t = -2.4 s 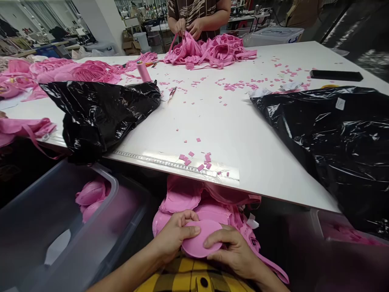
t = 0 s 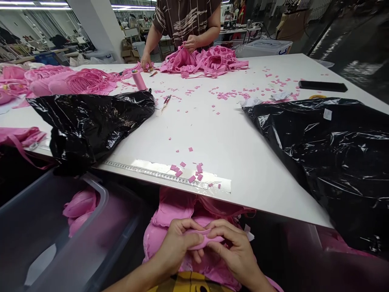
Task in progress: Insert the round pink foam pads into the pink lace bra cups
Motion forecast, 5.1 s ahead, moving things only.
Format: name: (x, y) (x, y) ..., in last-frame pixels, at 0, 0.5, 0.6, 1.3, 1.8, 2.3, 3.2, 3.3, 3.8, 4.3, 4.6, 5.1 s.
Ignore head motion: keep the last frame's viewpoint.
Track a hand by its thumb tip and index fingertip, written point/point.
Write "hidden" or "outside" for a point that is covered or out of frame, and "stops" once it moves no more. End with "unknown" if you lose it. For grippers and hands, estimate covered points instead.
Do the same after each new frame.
round pink foam pad: (204, 239) (205, 243) (203, 241) (208, 224) (199, 257) (202, 248) (202, 260) (201, 259) (205, 259) (206, 250) (202, 251) (199, 246)
left hand: (206, 236)/(204, 234) (209, 246)/(211, 240) (206, 241)/(211, 239) (198, 235)/(208, 227) (204, 245)/(199, 238) (208, 251)/(201, 235) (203, 241)/(202, 243) (204, 245)/(202, 243) (200, 241)/(204, 237) (208, 240)/(203, 243) (210, 247)/(204, 243) (207, 243)/(203, 234)
right hand: (208, 241)/(206, 239) (208, 239)/(212, 237) (207, 238)/(212, 231) (203, 221)/(197, 224) (201, 240)/(198, 241) (205, 240)/(204, 231) (216, 258)/(200, 254) (216, 261)/(199, 256) (203, 249)/(208, 268) (209, 252)/(199, 239) (217, 260)/(200, 239) (214, 260)/(200, 248)

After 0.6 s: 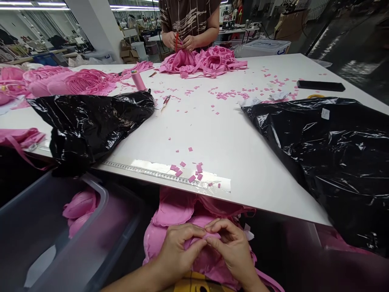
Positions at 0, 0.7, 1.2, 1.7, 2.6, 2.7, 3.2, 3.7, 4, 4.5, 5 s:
round pink foam pad: (204, 240) (208, 223) (199, 256) (202, 247) (202, 259) (201, 258) (205, 258) (206, 249) (203, 250) (199, 245) (215, 245)
left hand: (207, 240)/(211, 238) (198, 234)/(208, 226) (205, 244)/(200, 237) (208, 250)/(201, 234) (203, 240)/(202, 242) (204, 244)/(202, 242) (200, 240)/(204, 236) (208, 239)/(203, 243) (210, 246)/(204, 243) (208, 242)/(203, 233) (219, 241)/(213, 242)
right hand: (207, 237)/(212, 230) (203, 221)/(197, 223) (201, 239)/(198, 240) (205, 239)/(204, 230) (216, 257)/(200, 253) (216, 260)/(199, 255) (204, 248)/(208, 267) (209, 251)/(199, 238) (218, 258)/(200, 238) (214, 259)/(200, 247) (222, 244)/(213, 248)

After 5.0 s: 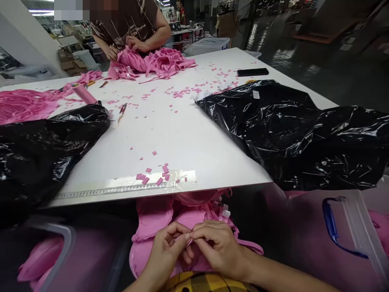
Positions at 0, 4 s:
pink lace bra: (175, 207) (197, 203)
left hand: (193, 234)/(191, 238) (187, 206)/(193, 195)
right hand: (196, 237)/(188, 243) (199, 195)/(196, 192)

